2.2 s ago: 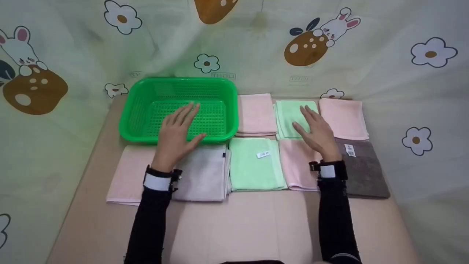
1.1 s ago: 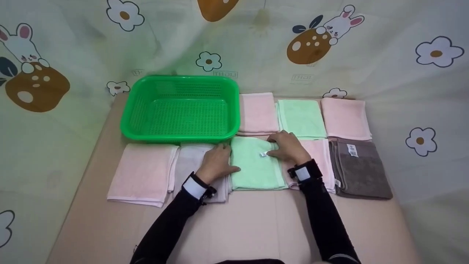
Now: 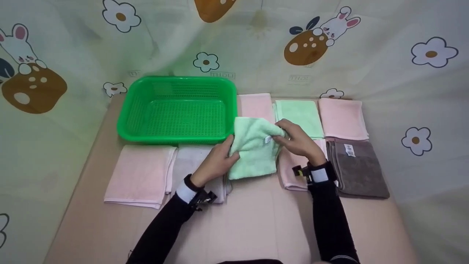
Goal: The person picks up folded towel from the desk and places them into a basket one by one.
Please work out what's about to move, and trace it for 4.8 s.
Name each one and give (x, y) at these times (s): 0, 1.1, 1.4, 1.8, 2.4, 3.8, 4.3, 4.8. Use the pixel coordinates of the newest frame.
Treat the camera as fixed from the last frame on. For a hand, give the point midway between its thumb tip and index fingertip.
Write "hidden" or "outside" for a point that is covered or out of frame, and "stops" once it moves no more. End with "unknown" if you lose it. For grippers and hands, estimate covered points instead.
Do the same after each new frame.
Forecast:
light green folded towel: (254, 147) (247, 130) (247, 129) (242, 121) (208, 99) (202, 117) stops
left hand: (236, 149) (231, 136) (230, 135) (226, 124) (193, 100) (187, 125) stops
right hand: (269, 137) (260, 116) (259, 115) (254, 107) (222, 81) (213, 113) (219, 121) (220, 121)

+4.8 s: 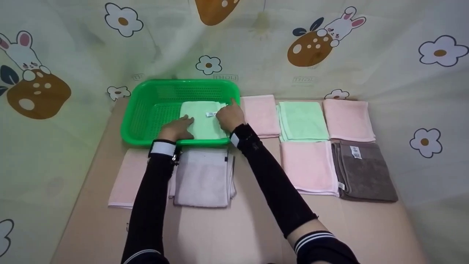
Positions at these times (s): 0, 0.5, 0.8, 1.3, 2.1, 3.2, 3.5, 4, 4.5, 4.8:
light gray folded towel: (204, 177) (204, 177) (204, 177) (204, 177) (226, 176) (256, 172) (254, 165) (236, 141) (211, 106) (205, 109)
left hand: (190, 130) (190, 121) (190, 120) (177, 166) (204, 172) (239, 163) (236, 155) (214, 134) (188, 102) (182, 102)
right hand: (223, 124) (214, 113) (225, 112) (236, 125) (244, 156) (266, 151) (271, 146) (254, 125) (230, 88) (223, 92)

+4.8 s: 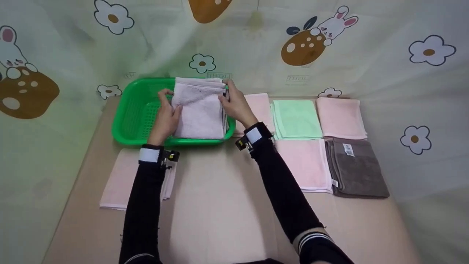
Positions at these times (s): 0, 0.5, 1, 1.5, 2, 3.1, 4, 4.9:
pink folded towel: (124, 180) (124, 180) (124, 180) (124, 180) (124, 180) (146, 182) (159, 181) (220, 183)
left hand: (175, 101) (186, 115) (186, 121) (188, 121) (187, 121) (133, 160) (136, 166) (201, 167)
right hand: (217, 91) (211, 97) (209, 107) (212, 116) (212, 112) (228, 102) stops

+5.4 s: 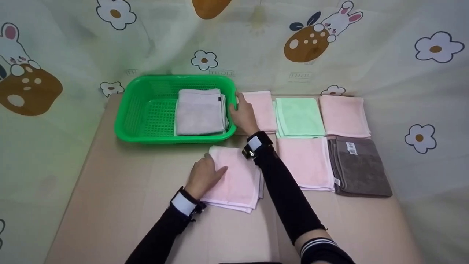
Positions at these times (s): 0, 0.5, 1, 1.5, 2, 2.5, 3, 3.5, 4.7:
pink folded towel: (233, 178) (233, 178) (233, 178) (233, 178) (234, 175) (235, 176) (233, 162) (214, 124) (202, 111)
left hand: (215, 165) (215, 164) (214, 164) (217, 167) (217, 167) (219, 168) (215, 155) (188, 118) (186, 113)
right hand: (230, 100) (232, 99) (251, 135) (244, 165) (245, 159) (248, 157) (248, 146) (231, 107) (213, 103)

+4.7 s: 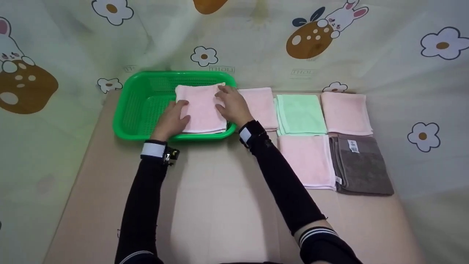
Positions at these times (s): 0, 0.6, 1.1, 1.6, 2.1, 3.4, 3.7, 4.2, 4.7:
pink folded towel: (307, 161) (307, 161) (307, 161) (307, 161) (307, 161) (307, 161) (307, 161) (302, 161) (274, 163)
left hand: (186, 111) (187, 113) (186, 112) (194, 112) (198, 117) stops
right hand: (213, 101) (216, 107) (216, 107) (216, 106) (224, 89) (285, 119) (302, 140) (299, 155) (269, 158)

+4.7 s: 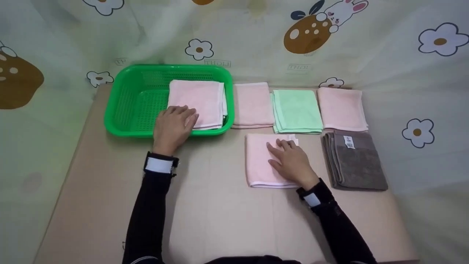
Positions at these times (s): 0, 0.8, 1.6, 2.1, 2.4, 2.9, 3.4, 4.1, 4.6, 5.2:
pink folded towel: (272, 161) (249, 163) (250, 162) (257, 161) (257, 156) (229, 118) (201, 91) (195, 99) stops
left hand: (193, 115) (199, 117) (229, 167) (231, 166) (228, 161) (204, 123) (176, 100) (179, 107) (182, 112) (184, 113)
right hand: (266, 154) (245, 151) (260, 160) (265, 156) (267, 151) (240, 116) (218, 85) (213, 98) (214, 104) (213, 105)

